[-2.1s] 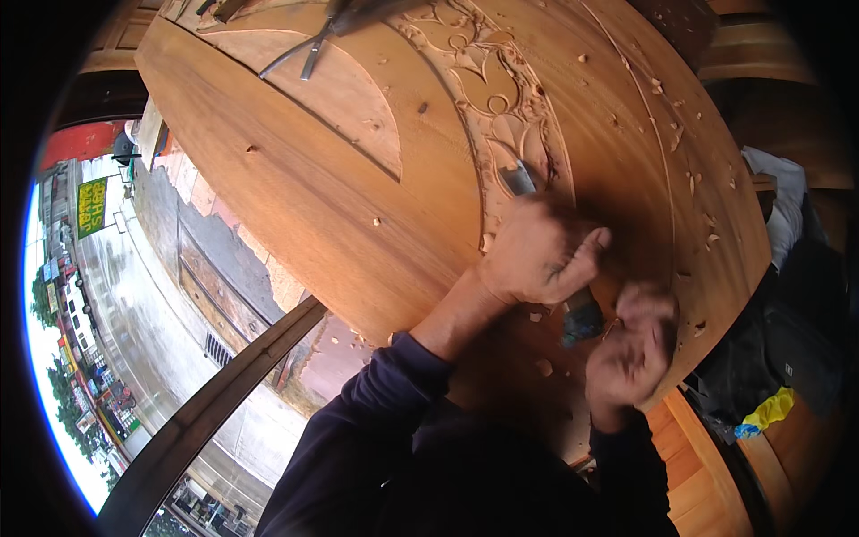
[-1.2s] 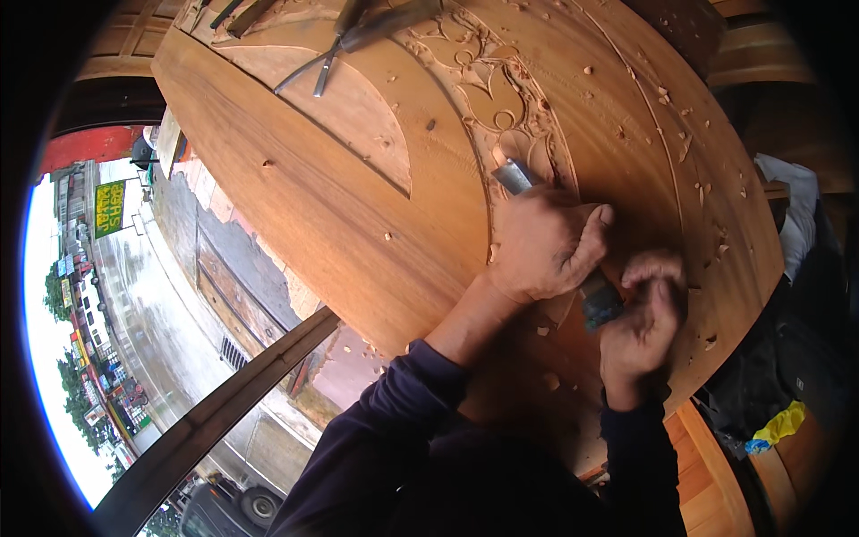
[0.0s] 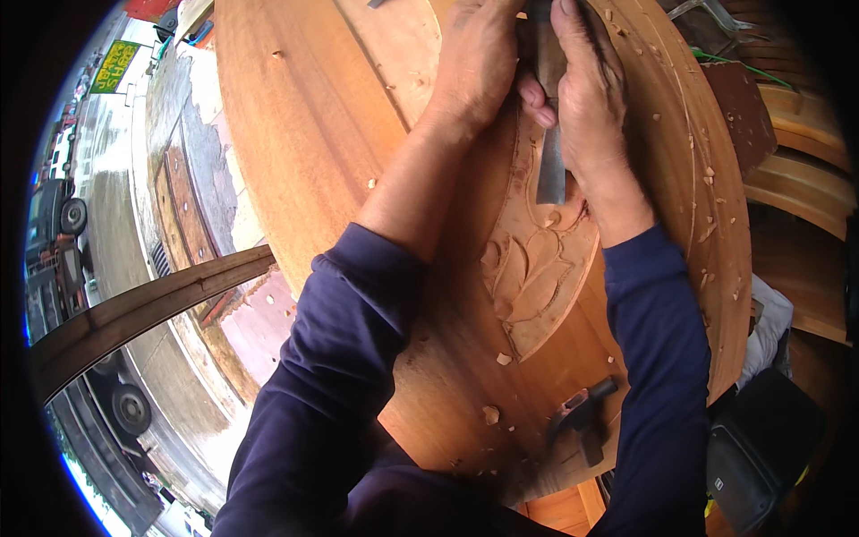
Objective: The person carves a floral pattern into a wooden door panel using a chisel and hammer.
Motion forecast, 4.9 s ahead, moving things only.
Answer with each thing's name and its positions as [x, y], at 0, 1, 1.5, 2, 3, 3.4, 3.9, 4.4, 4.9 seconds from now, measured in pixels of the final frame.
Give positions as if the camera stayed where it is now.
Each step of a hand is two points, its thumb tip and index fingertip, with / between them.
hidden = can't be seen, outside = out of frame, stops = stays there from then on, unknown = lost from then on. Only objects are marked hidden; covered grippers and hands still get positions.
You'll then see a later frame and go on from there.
wide chisel with dark-capped wooden handle: [550, 94] [545, 106] [595, 90] [528, 98] [534, 40] [536, 42] [543, 45] [522, 43] [538, 70]
right hand: outside outside [643, 12]/[584, 46] [553, 10]/[487, 33] outside outside outside outside outside

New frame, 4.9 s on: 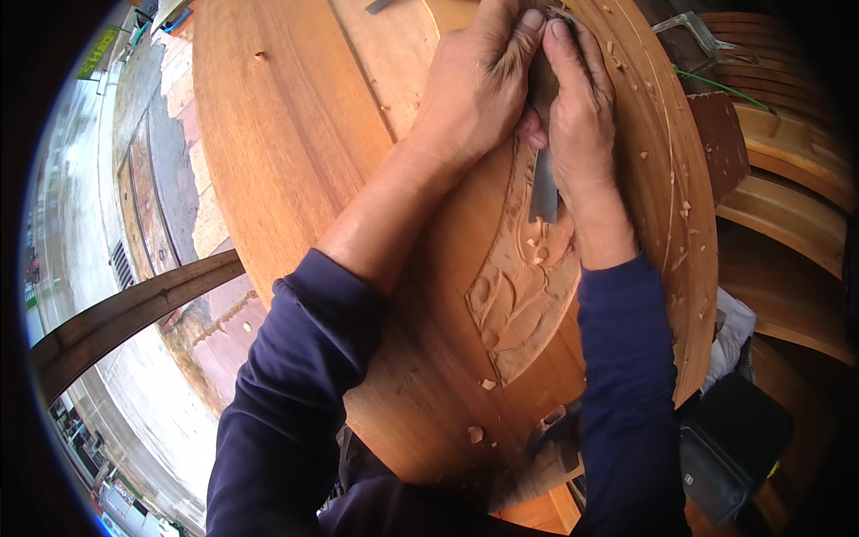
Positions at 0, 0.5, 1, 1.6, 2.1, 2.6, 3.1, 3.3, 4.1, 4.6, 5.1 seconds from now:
wide chisel with dark-capped wooden handle: [544, 110] [560, 94] [549, 102] [599, 111] [552, 114] [552, 125] [546, 136] [548, 138] [596, 124] [547, 123] [538, 122]
left hand: [534, 7]/[537, 11] outside [557, 9]/outside outside [565, 14]/[571, 1] [576, 14]/[583, 1] [558, 17]/[557, 30] [566, 15]/[561, 25] outside outside/[547, 7] outside/[539, 25]
right hand: [566, 8]/[514, 12] [614, 8]/outside [589, 8]/outside [639, 40]/[597, 25] [594, 21]/[565, 2] [605, 21]/[568, 2] [596, 32]/[551, 12] [605, 38]/[559, 16] [648, 47]/[584, 4] [592, 28]/[537, 11] [563, 26]/[517, 10]

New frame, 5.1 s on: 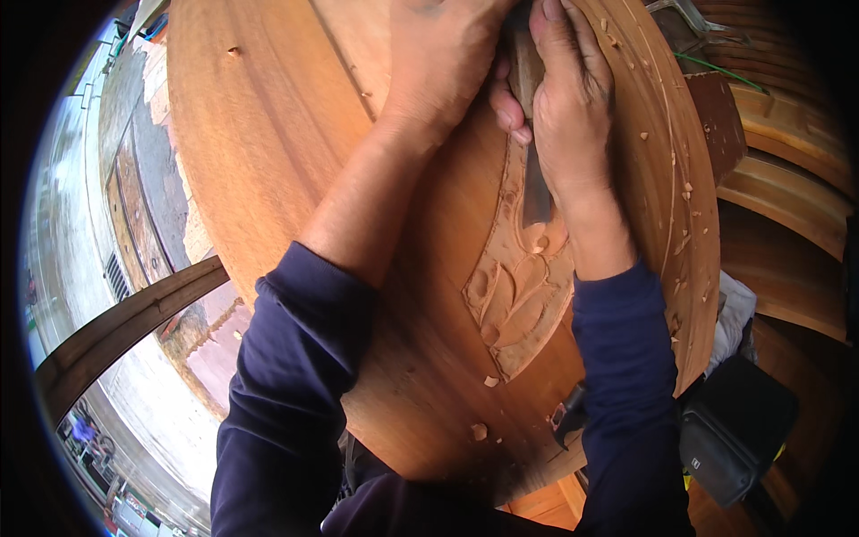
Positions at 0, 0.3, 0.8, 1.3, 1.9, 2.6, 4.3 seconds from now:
wide chisel with dark-capped wooden handle: [532, 101] [531, 114] [524, 100] [571, 93] [670, 215] [557, 485] outside
left hand: outside outside/[540, 8] outside outside outside [505, 191]/[522, 118] outside
right hand: outside [557, 14]/outside [590, 5]/outside [638, 4]/outside [762, 201]/[746, 133] [540, 497]/[579, 494] [584, 419]/[604, 397]

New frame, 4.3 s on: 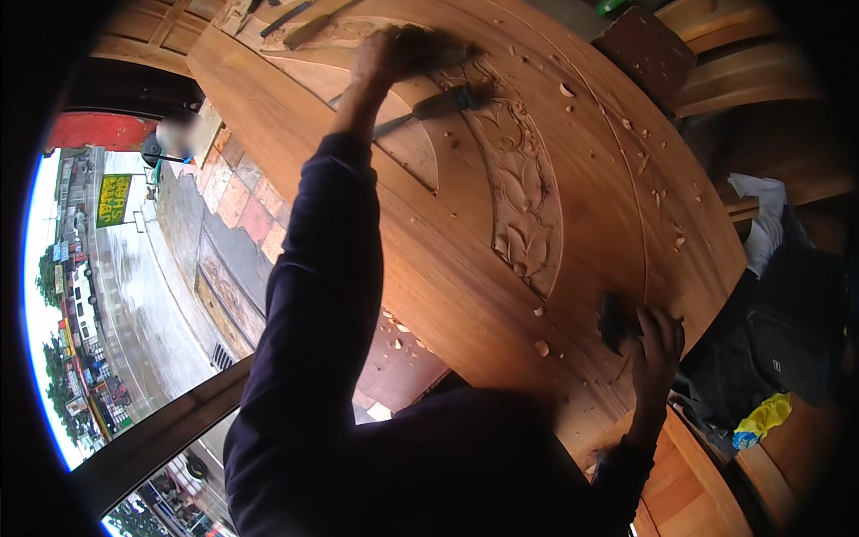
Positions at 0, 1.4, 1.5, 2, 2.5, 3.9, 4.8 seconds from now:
claw hammer: [620, 325] [692, 310] [691, 304] [697, 287] [705, 242] [680, 244] [670, 255]
narrow gouge with mushroomed wooden handle: [392, 56] [594, 220] [594, 221] [586, 214] [585, 210] [585, 219] [492, 254]
left hand: [417, 44]/[412, 33] [656, 254]/[648, 225] [652, 252]/[645, 224] [627, 229]/[631, 211] [641, 234]/[628, 211] [636, 245]/[623, 215] [535, 275]/[535, 225]
right hand: [638, 339]/[645, 313] [691, 332]/[683, 320] [692, 326]/[684, 314] [698, 313]/[687, 298] [685, 272]/[701, 255] [653, 258]/[683, 237] [643, 277]/[669, 254]

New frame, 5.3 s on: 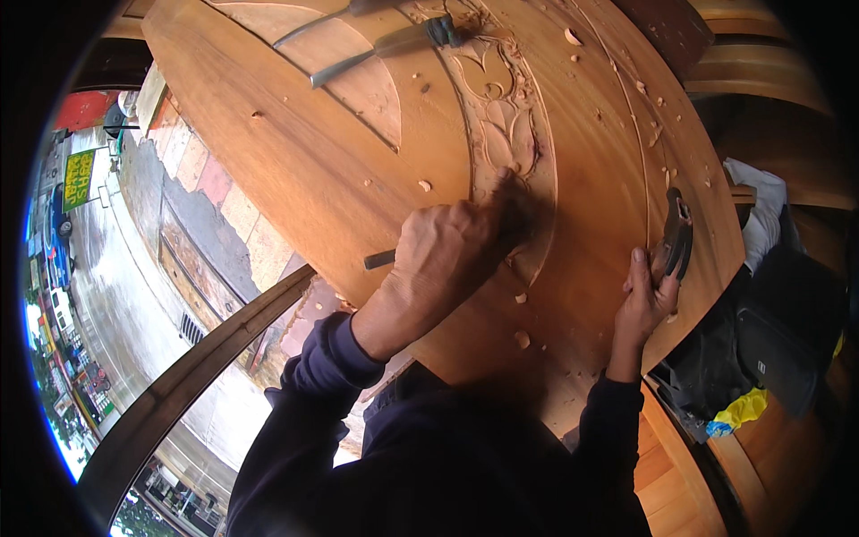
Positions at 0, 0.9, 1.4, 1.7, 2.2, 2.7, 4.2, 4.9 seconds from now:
claw hammer: [674, 239] [669, 234] [670, 231] [674, 226] [678, 170] [642, 111] [338, 177] [516, 78]
narrow gouge with mushroomed wooden handle: [450, 239] [517, 348] [437, 337] [420, 221] [414, 166] [415, 164] [428, 148] [440, 142]
left hand: [509, 236]/[504, 174] [527, 362]/[507, 327] [461, 333]/[417, 312] [431, 211]/[386, 206] [423, 154]/[365, 157] [426, 151]/[385, 154] [450, 140]/[410, 148] [466, 132]/[421, 137]
right hand: [641, 252]/[672, 228] [640, 251]/[651, 224] [640, 253]/[656, 220] [644, 255]/[654, 225] [661, 228]/[671, 169] [639, 180]/[635, 102] [396, 110]/[326, 149] [427, 88]/[352, 103]

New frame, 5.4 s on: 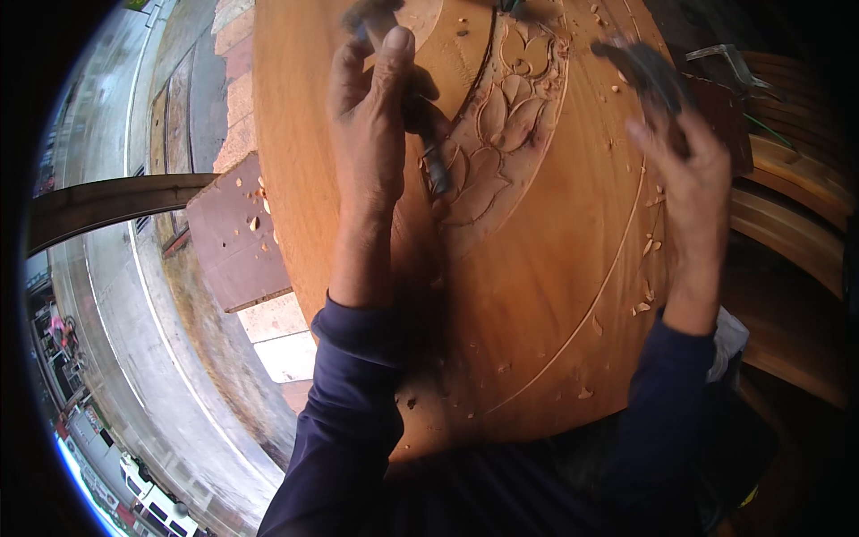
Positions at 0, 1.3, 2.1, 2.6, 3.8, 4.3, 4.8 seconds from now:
claw hammer: [651, 78] [659, 18] [645, 28] [595, 270] [628, 330] [520, 382] [491, 336]
narrow gouge with mushroomed wooden handle: [403, 87] [535, 72] [434, 61] [465, 257] [498, 262] [507, 236] [500, 232]
left hand: [419, 39]/[418, 40] [567, 4]/[581, 12] [447, 20]/[458, 2] [498, 239]/[508, 194] [477, 307]/[532, 307] [472, 275]/[520, 276] [452, 283]/[508, 285]
right hand: [637, 120]/[645, 89] [640, 44]/outside [635, 85]/[644, 39] [601, 308]/[617, 267] [607, 336]/[623, 335] [511, 384]/[522, 383] [476, 329]/[507, 340]

